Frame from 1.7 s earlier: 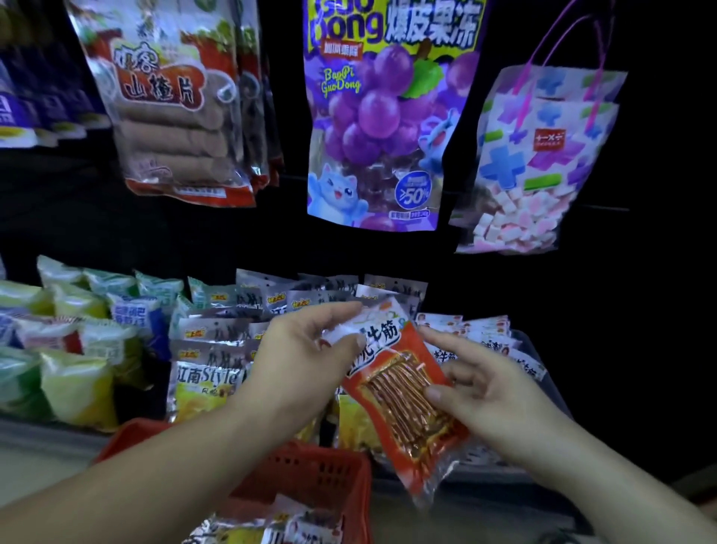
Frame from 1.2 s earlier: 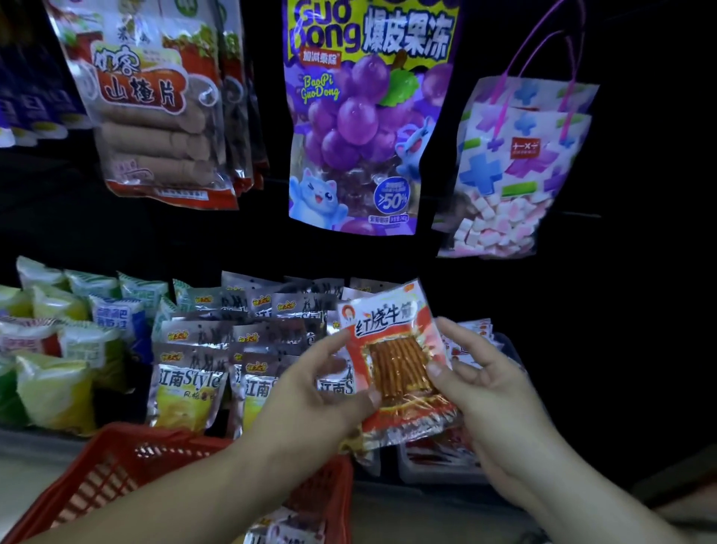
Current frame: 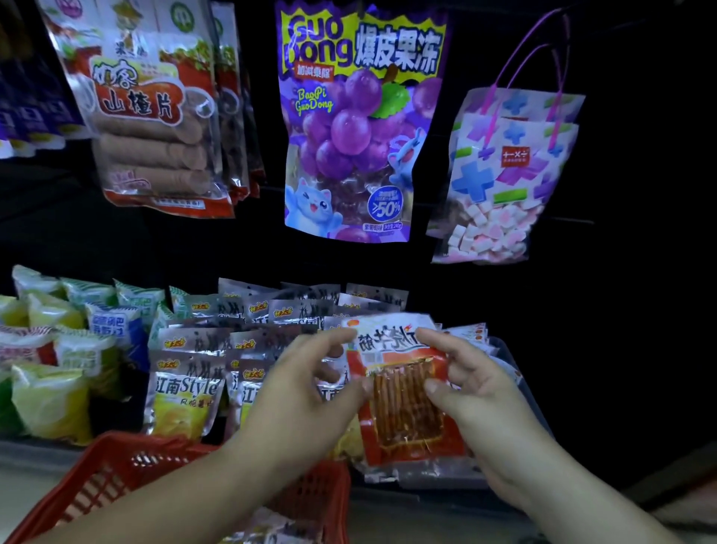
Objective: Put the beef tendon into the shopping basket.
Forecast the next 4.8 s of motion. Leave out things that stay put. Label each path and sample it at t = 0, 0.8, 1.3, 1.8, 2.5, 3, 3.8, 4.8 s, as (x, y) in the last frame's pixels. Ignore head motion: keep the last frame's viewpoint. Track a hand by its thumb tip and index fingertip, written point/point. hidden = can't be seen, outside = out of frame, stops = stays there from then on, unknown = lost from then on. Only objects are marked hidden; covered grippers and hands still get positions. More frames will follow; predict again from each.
red beef tendon snack packet: (404, 398) (418, 386) (401, 351) (376, 375) (434, 372) (424, 408) (435, 433) (432, 439)
left hand: (368, 378)/(366, 332) (398, 431)/(389, 384) (375, 414)/(371, 350) (372, 380)/(372, 312) (386, 370)/(399, 348) (395, 386)/(402, 363) (422, 404)/(428, 411) (412, 360)/(408, 326)
right hand: (421, 382)/(413, 331) (432, 361)/(434, 339) (428, 406)/(419, 332) (402, 427)/(393, 335) (453, 355)/(451, 354) (443, 389)/(432, 392) (447, 375)/(440, 373) (426, 338)/(426, 338)

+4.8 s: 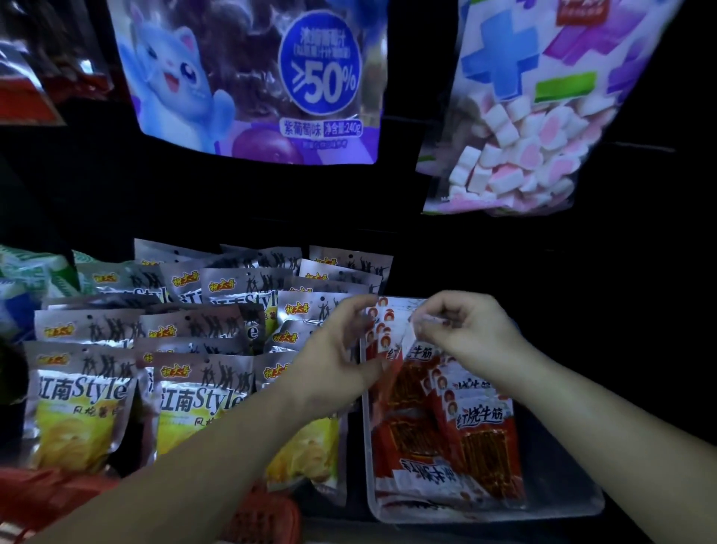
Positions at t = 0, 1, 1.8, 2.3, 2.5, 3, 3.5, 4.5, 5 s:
red beef tendon snack packet: (408, 376) outside (392, 449) (420, 415) (407, 370) (401, 365) (381, 397) (423, 389) (393, 384)
left hand: (389, 359)/(386, 308) (341, 437)/(345, 333) (355, 416)/(344, 341) (382, 450)/(367, 349) (370, 438)/(343, 313) (369, 465)/(337, 320) (436, 510)/(461, 421) (356, 457)/(360, 341) (382, 423)/(373, 308)
right hand: (411, 326)/(412, 326) (424, 490)/(453, 358) (417, 418)/(473, 315) (429, 412)/(456, 313) (422, 437)/(464, 308) (447, 469)/(456, 329) (419, 412)/(411, 328) (444, 415)/(460, 335) (424, 432)/(431, 373)

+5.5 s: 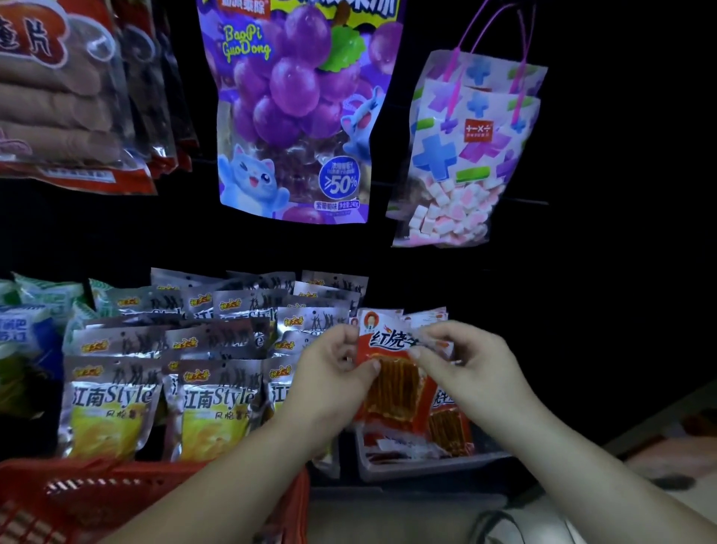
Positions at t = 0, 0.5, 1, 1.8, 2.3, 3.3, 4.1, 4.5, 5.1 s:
red beef tendon snack packet: (398, 376) (393, 400) (394, 428) stops
red beef tendon snack packet: hidden (392, 357) (392, 357) (377, 340) (395, 367) (333, 412) (328, 349) (297, 368) (347, 413)
left hand: (377, 363)/(377, 349) (365, 371)/(370, 355) (357, 373)/(371, 371) (354, 349)/(355, 334) (375, 340)/(356, 298) (297, 333)/(277, 280) (311, 382)/(294, 327) (297, 383)/(298, 329) (318, 363)/(294, 284)
right hand: (413, 352)/(412, 332) (404, 365)/(400, 369) (413, 365)/(405, 357) (383, 327)/(390, 326) (394, 346)/(406, 287) (369, 380)/(372, 309) (347, 401)/(354, 322) (364, 373)/(351, 310) (375, 372)/(352, 327)

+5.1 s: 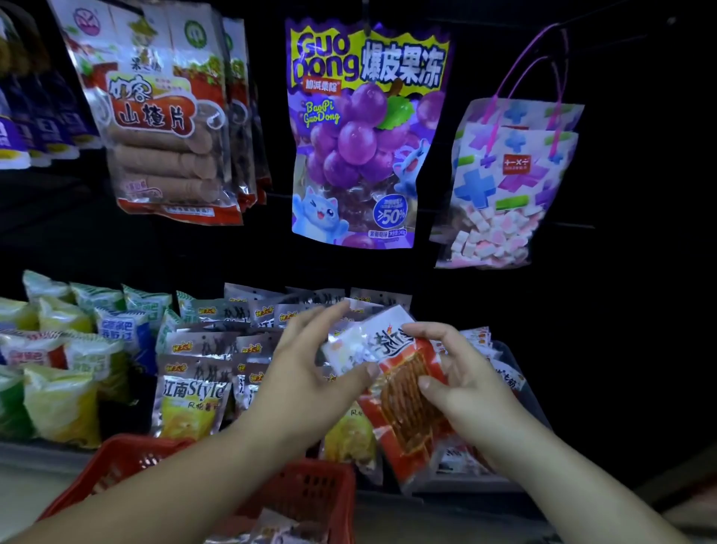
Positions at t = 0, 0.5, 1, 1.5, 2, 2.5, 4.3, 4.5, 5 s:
red beef tendon snack packet: (400, 393) (388, 413) (397, 392) (391, 351) (407, 367) (426, 379) (438, 443) stops
left hand: (372, 364)/(353, 299) (360, 360)/(366, 311) (361, 361)/(344, 303) (378, 380)/(371, 333) (414, 434)/(443, 408) (399, 344)/(405, 330) (390, 379)/(399, 374) (395, 363)/(397, 350) (408, 362)/(408, 361)
right hand: (418, 377)/(399, 337) (393, 384)/(382, 350) (404, 372)/(405, 326) (402, 393)/(401, 341) (407, 371)/(407, 330) (441, 336)/(469, 274) (431, 339)/(430, 341) (428, 329)/(428, 331) (434, 357)/(446, 319)

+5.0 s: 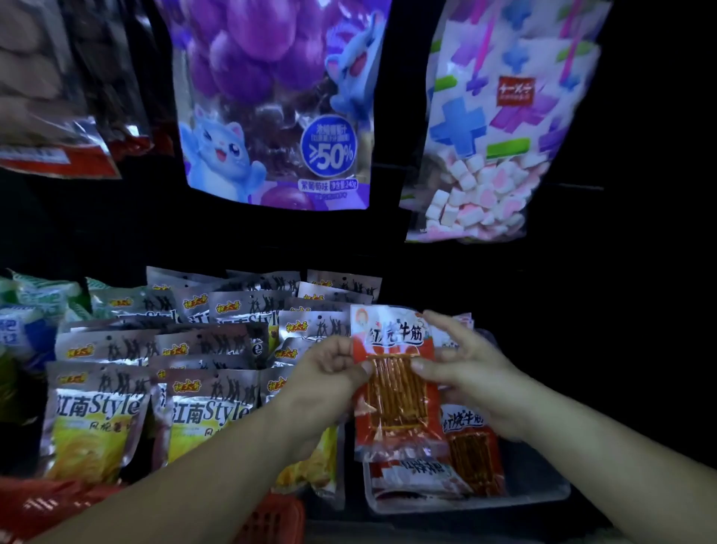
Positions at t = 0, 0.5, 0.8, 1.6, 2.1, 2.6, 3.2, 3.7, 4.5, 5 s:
red beef tendon snack packet: (395, 384) (439, 479) (392, 460) (381, 428) (376, 360) (377, 328) (380, 355) (385, 368) (398, 412) (405, 451)
left hand: (368, 366)/(369, 365) (368, 426)/(369, 325) (328, 402)/(348, 354) (313, 350)/(315, 310) (329, 366)/(325, 321) (332, 384)/(319, 313) (384, 451)/(423, 408) (411, 393)/(389, 356) (360, 382)/(368, 371) (369, 380)/(378, 371)
right hand: (402, 360)/(419, 307) (407, 439)/(398, 381) (383, 449)/(363, 394) (361, 429)/(362, 343) (382, 419)/(391, 339) (403, 424)/(400, 325) (386, 373)/(376, 325) (392, 401)/(373, 360) (424, 380)/(422, 387) (403, 356)/(406, 327)

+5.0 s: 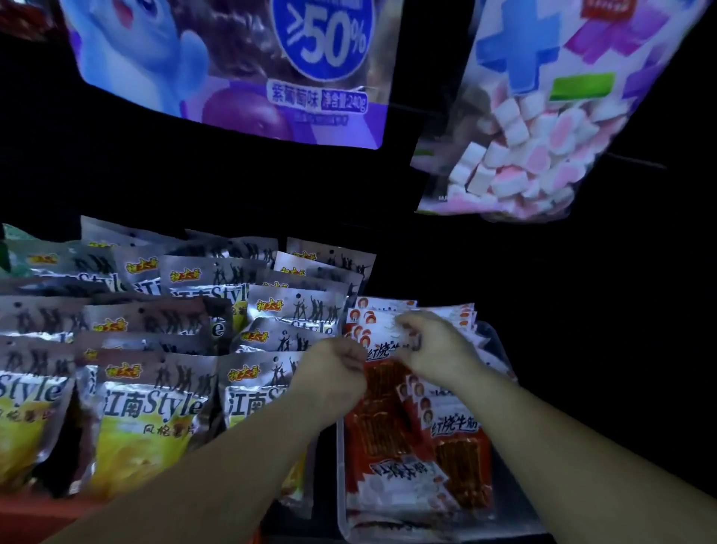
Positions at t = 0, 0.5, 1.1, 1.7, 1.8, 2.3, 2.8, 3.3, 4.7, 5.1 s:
red beef tendon snack packet: (383, 374) (380, 361) (422, 464) hidden hidden (519, 522) (480, 436) hidden outside (397, 411)
left hand: (352, 377)/(365, 366) (361, 354)/(368, 340) (402, 352)/(395, 309) (410, 379)/(416, 297) (415, 381)/(414, 305) (444, 423)/(397, 288) (413, 436)/(401, 329) (428, 473)/(544, 453) (409, 422)/(427, 332) (351, 379)/(344, 332)
right hand: (394, 349)/(400, 315) (400, 324)/(398, 330) (426, 377)/(416, 339) (462, 429)/(472, 326) (454, 435)/(458, 337) (485, 389)/(525, 298) (462, 471)/(467, 332) (464, 395)/(467, 313) (467, 401)/(487, 315) (432, 360)/(432, 363)

